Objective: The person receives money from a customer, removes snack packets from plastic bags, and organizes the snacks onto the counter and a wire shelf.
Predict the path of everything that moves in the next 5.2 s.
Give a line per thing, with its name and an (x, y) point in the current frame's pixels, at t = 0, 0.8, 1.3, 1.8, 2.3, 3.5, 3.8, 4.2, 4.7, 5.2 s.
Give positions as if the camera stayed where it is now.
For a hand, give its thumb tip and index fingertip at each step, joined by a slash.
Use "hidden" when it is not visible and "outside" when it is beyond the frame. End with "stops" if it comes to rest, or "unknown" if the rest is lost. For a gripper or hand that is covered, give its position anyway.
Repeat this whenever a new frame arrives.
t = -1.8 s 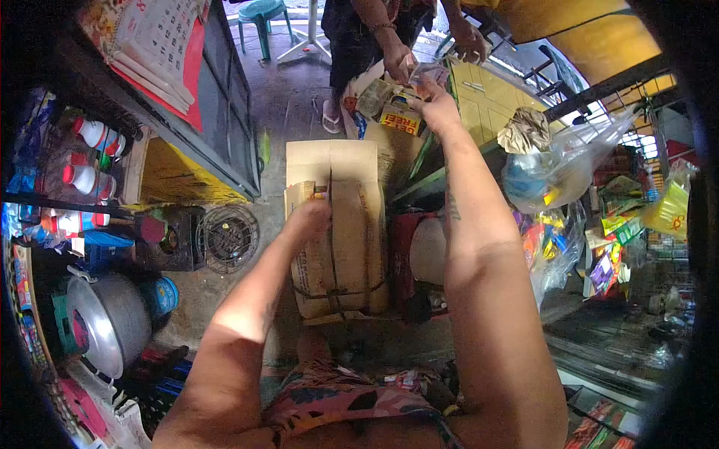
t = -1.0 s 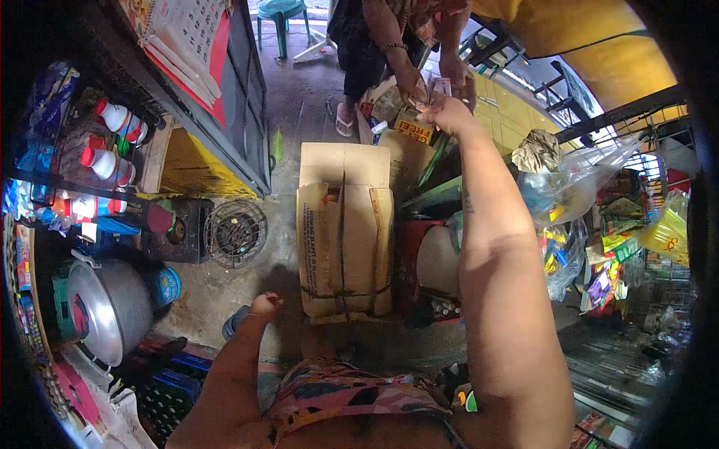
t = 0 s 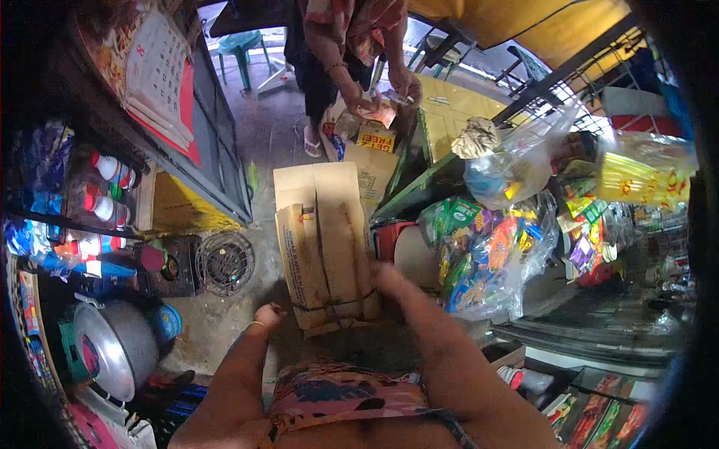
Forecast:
clear plastic bag of assorted snacks: (491, 253) (491, 253) (491, 253) (491, 253) (541, 282) (598, 341) stops
maroon and white snack packet: hidden hidden hidden hidden hidden (528, 226) (560, 243) (556, 271) (534, 304) (504, 308)
left hand: (285, 314)/(279, 312) (306, 313)/(298, 304) (359, 345)/(353, 333) (356, 308)/(349, 302) (286, 343)/(278, 337) (321, 344)/(311, 338) (348, 313)/(338, 308) (503, 301)/(525, 283) (519, 325)/(516, 300) (506, 326)/(504, 303)
right hand: (372, 280)/(370, 272) (406, 372)/(411, 359) (453, 378)/(457, 370) (525, 275)/(523, 270) (504, 262)/(499, 261) (523, 231)/(519, 233) (553, 248)/(562, 248) (554, 278)/(552, 266) (535, 326)/(542, 289) (491, 326)/(504, 299)

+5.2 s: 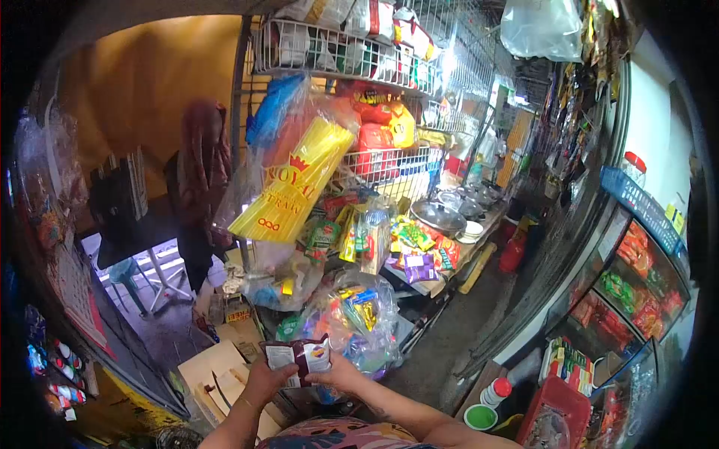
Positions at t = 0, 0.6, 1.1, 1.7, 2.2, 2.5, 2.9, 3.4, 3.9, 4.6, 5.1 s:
clear plastic bag of assorted snacks: (351, 320) (351, 320) (351, 320) (351, 320) (351, 320) (307, 338) (298, 330) (322, 321) stops
maroon and white snack packet: (298, 359) (298, 368) (310, 379) (439, 226) (416, 237) stops
bunch of yellow snack packets: hidden hidden hidden hidden hidden hidden (342, 314) (356, 304) (326, 309) (254, 367) (327, 349)
left hand: (295, 368)/(286, 356) (295, 382)/(287, 364) (304, 376)/(300, 368) (270, 403)/(269, 407) (291, 443)/(289, 446) outside (252, 440)/(251, 444) (263, 444)/(260, 446) (300, 357)/(281, 332) (265, 381)/(250, 377) (319, 362)/(315, 344)
right hand: (307, 378)/(309, 355) (305, 389)/(305, 369) (322, 382)/(327, 367) (438, 234)/(439, 235) (357, 292)/(363, 291) (346, 315)/(347, 316) (305, 347)/(305, 338) (359, 318)/(369, 314) (348, 310)/(342, 302) (340, 295)/(340, 291) (327, 324)/(326, 316)

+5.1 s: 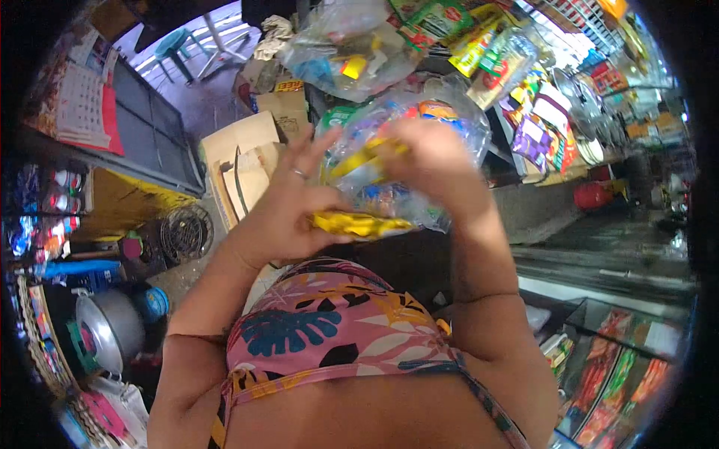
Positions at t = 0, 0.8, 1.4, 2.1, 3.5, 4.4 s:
clear plastic bag of assorted snacks: (399, 140) (399, 140) (399, 140) (399, 140) (399, 140) (404, 158)
bunch of yellow snack packets: (359, 224) (203, 203) (220, 222) (230, 214) (603, 115) (549, 77)
bunch of purple snack packets: hidden hidden hidden hidden (433, 177) (411, 177)
orange snack packet: (438, 111) (427, 124) (433, 116) stops
left hand: (341, 221)/(347, 190) (212, 213)/(205, 202) (228, 236)/(220, 223) (238, 227)/(231, 213) (325, 182)/(322, 169) (348, 208)/(338, 170)
right hand: (386, 157)/(391, 143) (422, 144)/(417, 142) (320, 155)/(326, 154) (392, 140)/(398, 149) (618, 130)/(611, 112) (417, 181)/(430, 163)

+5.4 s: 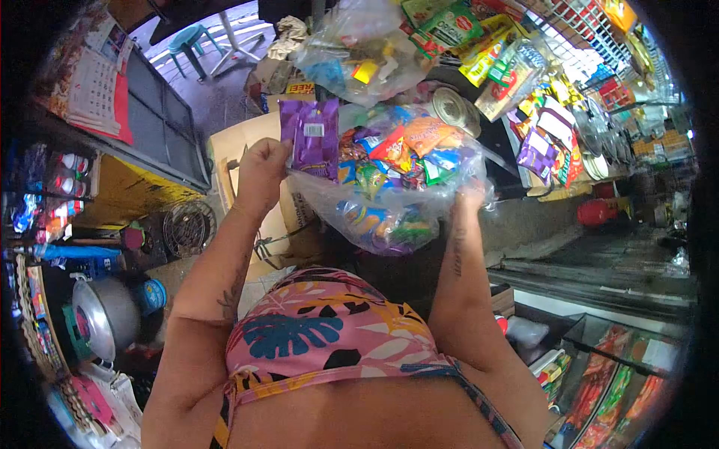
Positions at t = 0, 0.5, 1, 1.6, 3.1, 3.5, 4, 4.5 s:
clear plastic bag of assorted snacks: (388, 177) (275, 155) (272, 210) (258, 200) (278, 204) stops
bunch of purple snack packets: (309, 137) (101, 112) (195, 233) (163, 221) (203, 196) (201, 209) (175, 183) (152, 206)
left hand: (286, 143)/(284, 158) (82, 144)/(98, 120) (195, 240)/(198, 246) (173, 230)/(183, 220) (208, 210)/(213, 215) (205, 226)/(210, 233) (186, 200)/(185, 210) (197, 216)/(167, 184)
right hand: (462, 177)/(470, 170) (413, 74)/(419, 38) (325, 192)/(315, 173) (266, 258)/(259, 246) (302, 208)/(306, 198) (306, 199)/(307, 195) (249, 167)/(242, 162) (191, 207)/(193, 178)

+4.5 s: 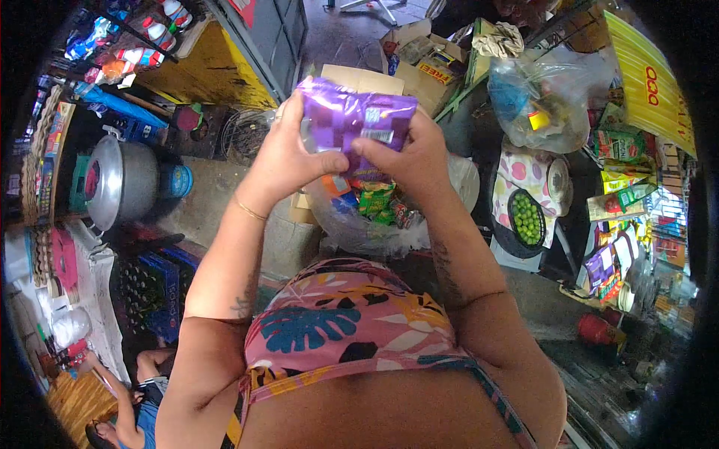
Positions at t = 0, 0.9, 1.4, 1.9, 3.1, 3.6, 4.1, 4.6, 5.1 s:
clear plastic bag of assorted snacks: (368, 202) (357, 178) (359, 164) (361, 152) stops
bunch of purple snack packets: (355, 126) (310, 245) (317, 212) (325, 186) (205, 136) (215, 129) (222, 119) (236, 112) (232, 113)
left hand: (349, 158)/(320, 95) (296, 254)/(309, 243) (307, 237)/(314, 214) (316, 222)/(327, 187) (227, 182)/(242, 132) (235, 180)/(248, 133) (237, 178)/(250, 135) (248, 173)/(263, 131) (246, 170)/(257, 126)
right hand: (355, 146)/(370, 113) (379, 209)/(383, 202) (359, 227)/(361, 223) (367, 215)/(364, 214) (369, 170)/(371, 161) (373, 171)/(375, 156) (382, 151)/(390, 135) (395, 152)/(401, 144) (368, 153)/(374, 148)

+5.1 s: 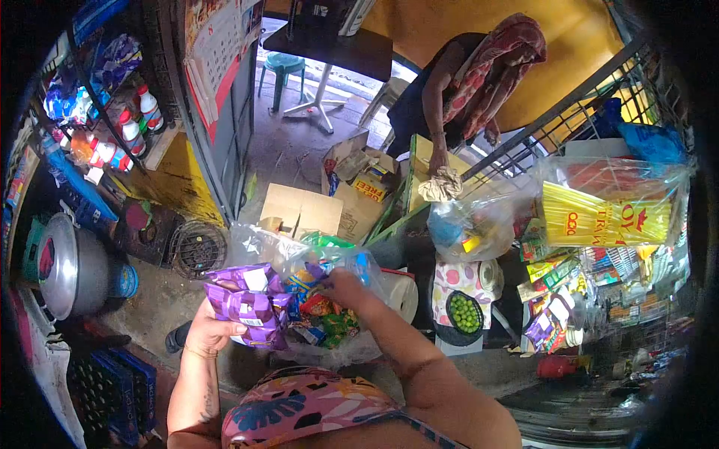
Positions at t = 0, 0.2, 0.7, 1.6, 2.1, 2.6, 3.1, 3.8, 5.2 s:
bunch of purple snack packets: (248, 303) (252, 301) (286, 307) (382, 334) (506, 362) (594, 325) (575, 308) stops
left hand: (243, 332)/(240, 284) (243, 329)/(242, 284) (242, 326)/(271, 290) (410, 345)/(407, 295) (536, 354)/(531, 314) (485, 328)/(480, 321) (471, 330)/(468, 325) (404, 324)/(399, 317) (278, 288)/(285, 285)
right hand: (325, 291)/(328, 284) (335, 286)/(337, 283) (374, 288)/(391, 267) (407, 352)/(406, 313) (527, 373)/(521, 351) (597, 332)/(593, 329) (584, 316)/(583, 318) (535, 330)/(537, 327) (260, 320)/(260, 316)

